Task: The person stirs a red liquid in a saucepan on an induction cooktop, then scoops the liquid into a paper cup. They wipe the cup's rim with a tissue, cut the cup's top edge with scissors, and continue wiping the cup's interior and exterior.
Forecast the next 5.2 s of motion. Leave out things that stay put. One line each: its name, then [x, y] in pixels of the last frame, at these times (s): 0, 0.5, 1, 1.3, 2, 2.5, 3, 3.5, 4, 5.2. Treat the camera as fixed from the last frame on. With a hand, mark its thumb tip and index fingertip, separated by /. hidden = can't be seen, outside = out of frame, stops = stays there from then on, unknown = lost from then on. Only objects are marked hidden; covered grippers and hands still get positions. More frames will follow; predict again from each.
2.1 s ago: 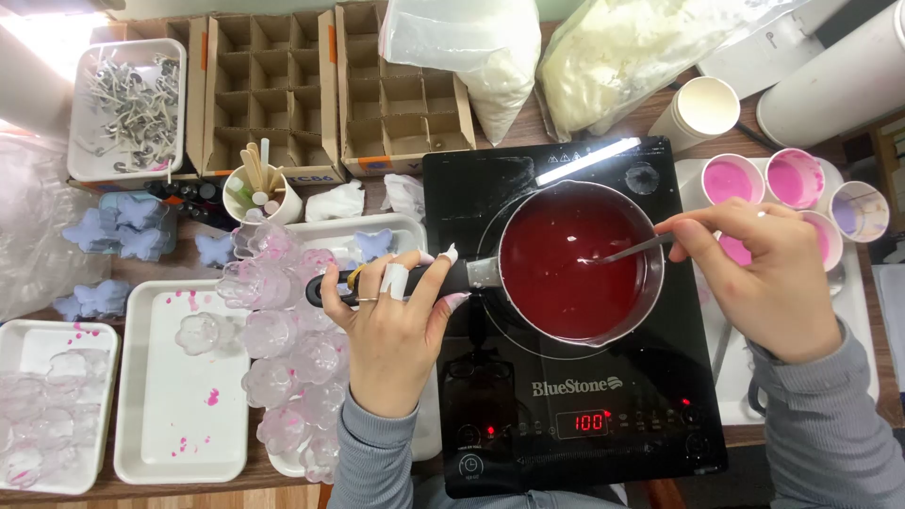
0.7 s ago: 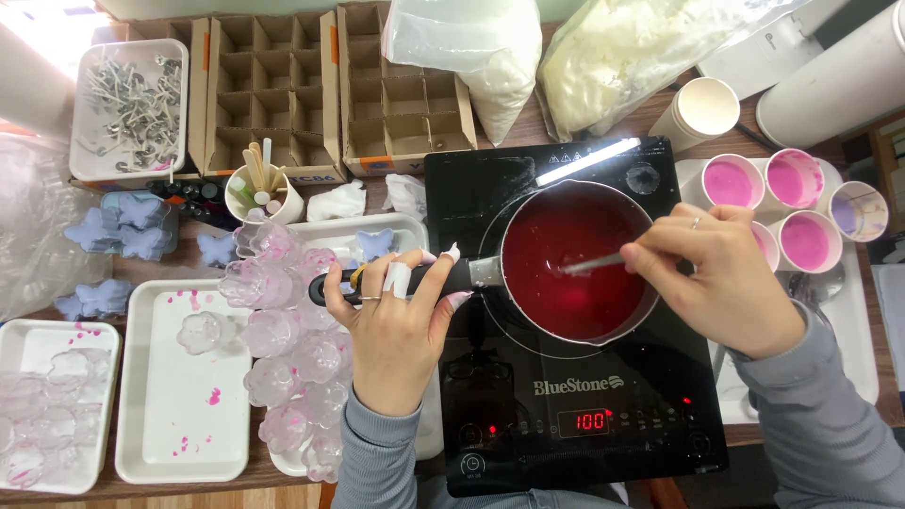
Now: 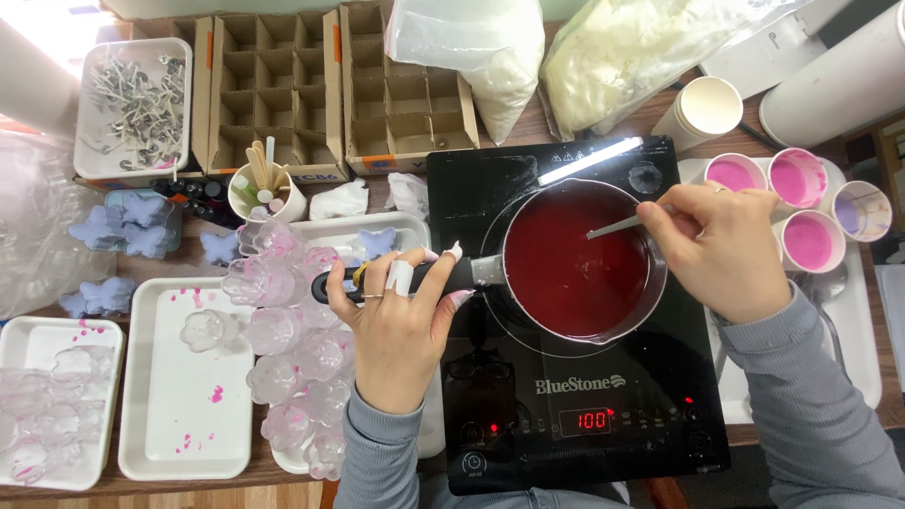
small metal spoon: [622, 225] [644, 258] [589, 244] [580, 295] [662, 246] [649, 245] [581, 270] [626, 273] [637, 251] [571, 259]
right hand: [643, 208]/[656, 217] [676, 252]/[686, 244] [608, 269]/[601, 255] [609, 323]/[600, 308] [736, 222]/[728, 228] [671, 227]/[673, 230] [610, 284]/[598, 270] [646, 263]/[651, 263] [699, 229]/[689, 228] [598, 279]/[588, 262]

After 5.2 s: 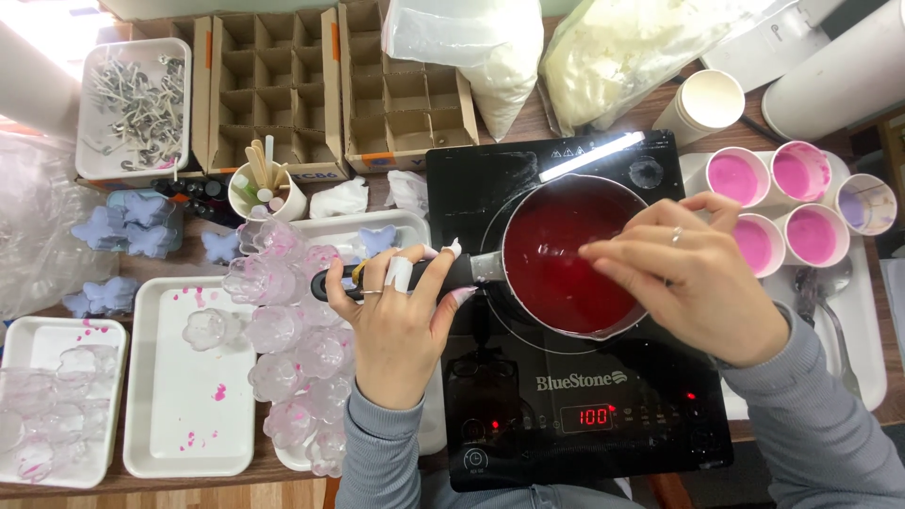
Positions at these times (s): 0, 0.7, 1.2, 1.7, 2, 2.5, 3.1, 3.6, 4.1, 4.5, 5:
small metal spoon: [571, 254] [619, 226] [588, 309] [618, 220] [560, 267] [644, 264] [634, 211] [572, 295] [644, 274] [633, 280] [634, 278]
right hand: [599, 274]/[589, 258] [639, 225]/[644, 226] [612, 319]/[607, 309] [638, 219]/[639, 221] [590, 290]/[576, 275] [669, 248]/[679, 244] [656, 204]/[658, 200] [595, 301]/[589, 294] [699, 276]/[702, 273] [690, 301]/[692, 289] [703, 294]/[702, 288]

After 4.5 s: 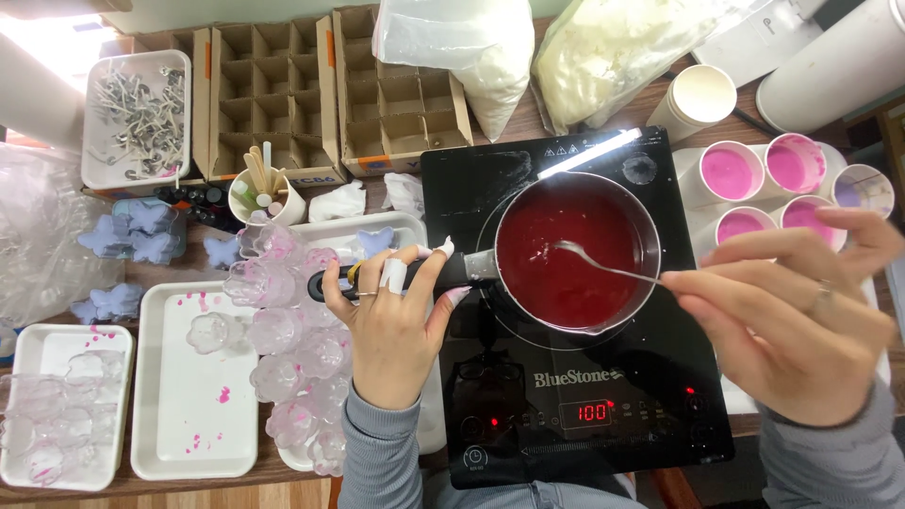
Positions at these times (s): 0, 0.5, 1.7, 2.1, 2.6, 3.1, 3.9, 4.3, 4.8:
small metal spoon: [622, 273] [624, 272] [664, 272] [676, 262] [655, 298] [791, 323] [754, 329] [734, 317] [734, 317]
black and red scissors: [806, 314] [806, 314] [806, 314] [806, 314] [806, 314] [806, 314] [806, 314] [806, 314] [828, 334]
left hand: [460, 292]/[442, 253] [460, 294]/[442, 255] [455, 296]/[449, 257] [486, 311]/[468, 279] [692, 438]/[695, 382] [837, 507]/[840, 430] [801, 455]/[802, 406] [789, 449]/[788, 411] [801, 449]/[803, 405]
right hand: [677, 290]/[678, 278] [691, 284]/[689, 279] [767, 279]/[737, 279] [780, 288]/[751, 283] [738, 360]/[718, 341] [881, 419]/[855, 395] [777, 384]/[778, 365] [740, 385]/[741, 363] [756, 382]/[766, 368]

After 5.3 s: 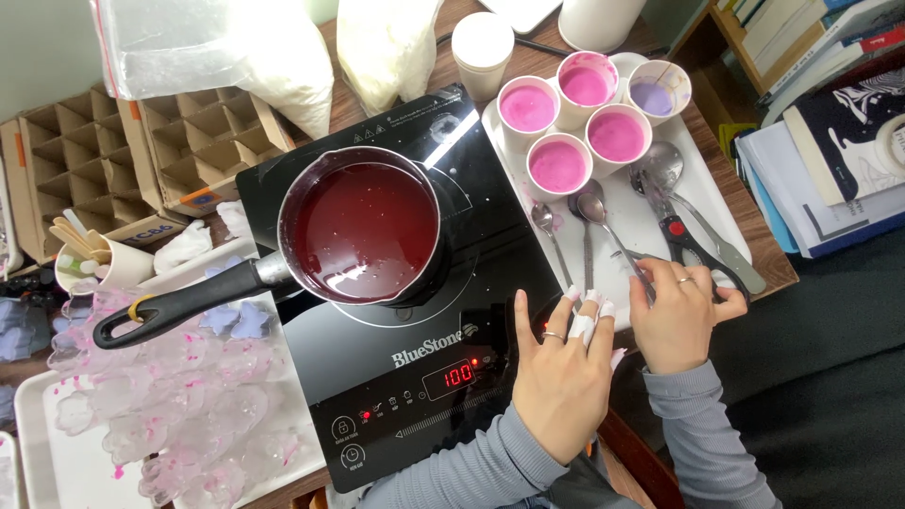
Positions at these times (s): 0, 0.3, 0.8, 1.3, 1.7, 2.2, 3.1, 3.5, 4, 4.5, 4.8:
long metal spoon: [621, 246] [627, 251] [676, 251] [513, 244] [432, 216] [387, 205] [397, 270] [356, 240] [427, 236] [364, 259] [389, 214]
left hand: [613, 353]/[602, 317] [610, 354]/[596, 309] [590, 361]/[569, 310] [448, 350]/[422, 310] [292, 312]/[256, 286] [301, 306]/[271, 276] stops
right hand: [634, 278]/[642, 268] [632, 268]/[640, 265] [714, 268]/[732, 258] [552, 253]/[575, 222] [446, 208]/[459, 172] [394, 197]/[392, 192] [408, 270]/[404, 264] [378, 251]/[368, 242] [430, 241]/[436, 234] [381, 260]/[372, 256] [405, 214]/[401, 207]

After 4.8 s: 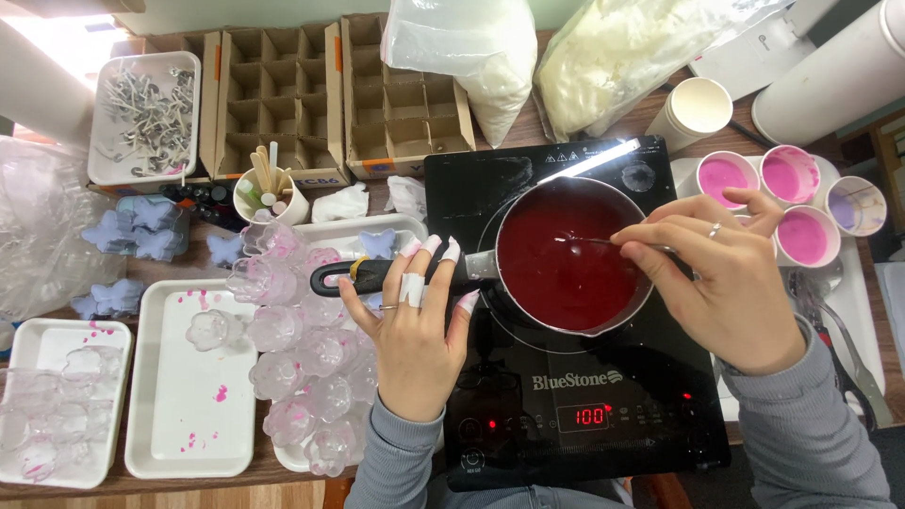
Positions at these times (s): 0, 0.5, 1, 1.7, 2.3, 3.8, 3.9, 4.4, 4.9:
long metal spoon: [601, 242] [585, 278] [624, 292] [597, 284] [597, 247] [632, 273] [640, 266] [654, 223] [580, 248]
right hand: [629, 250]/[625, 241] [617, 283]/[606, 278] [646, 284]/[645, 282] [616, 327]/[614, 302] [619, 274]/[618, 259] [673, 251]/[663, 255] [689, 243]/[678, 248] [692, 224]/[686, 227] [604, 252]/[597, 248]

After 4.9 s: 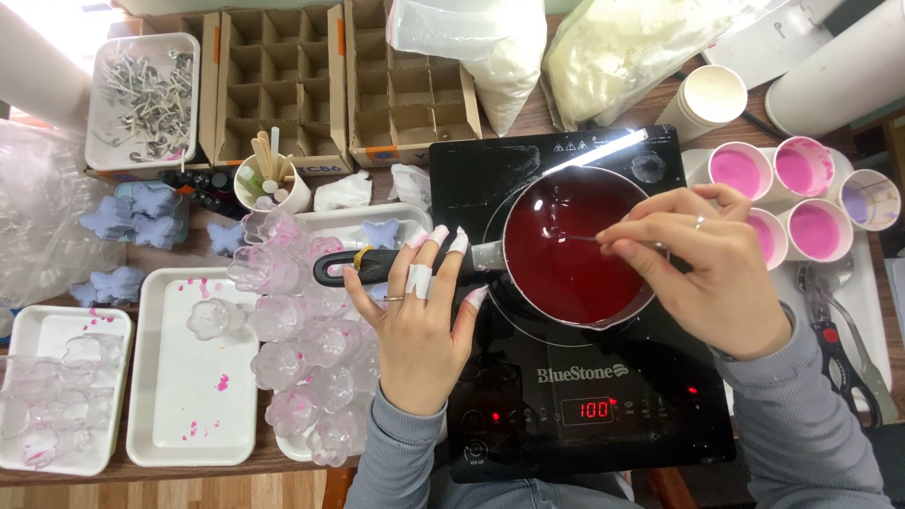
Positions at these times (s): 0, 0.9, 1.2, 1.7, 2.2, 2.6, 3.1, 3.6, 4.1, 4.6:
long metal spoon: [590, 240] [622, 239] [582, 254] [636, 288] [641, 231] [661, 222] [604, 287] [614, 233] [638, 285] [631, 240]
right hand: [616, 245]/[608, 241] [645, 251]/[641, 240] [619, 274]/[607, 263] [674, 292]/[667, 290] [672, 234]/[671, 234] [687, 225]/[690, 229] [632, 288]/[623, 286] [638, 249]/[636, 240] [666, 271]/[660, 280] [681, 232]/[670, 239]

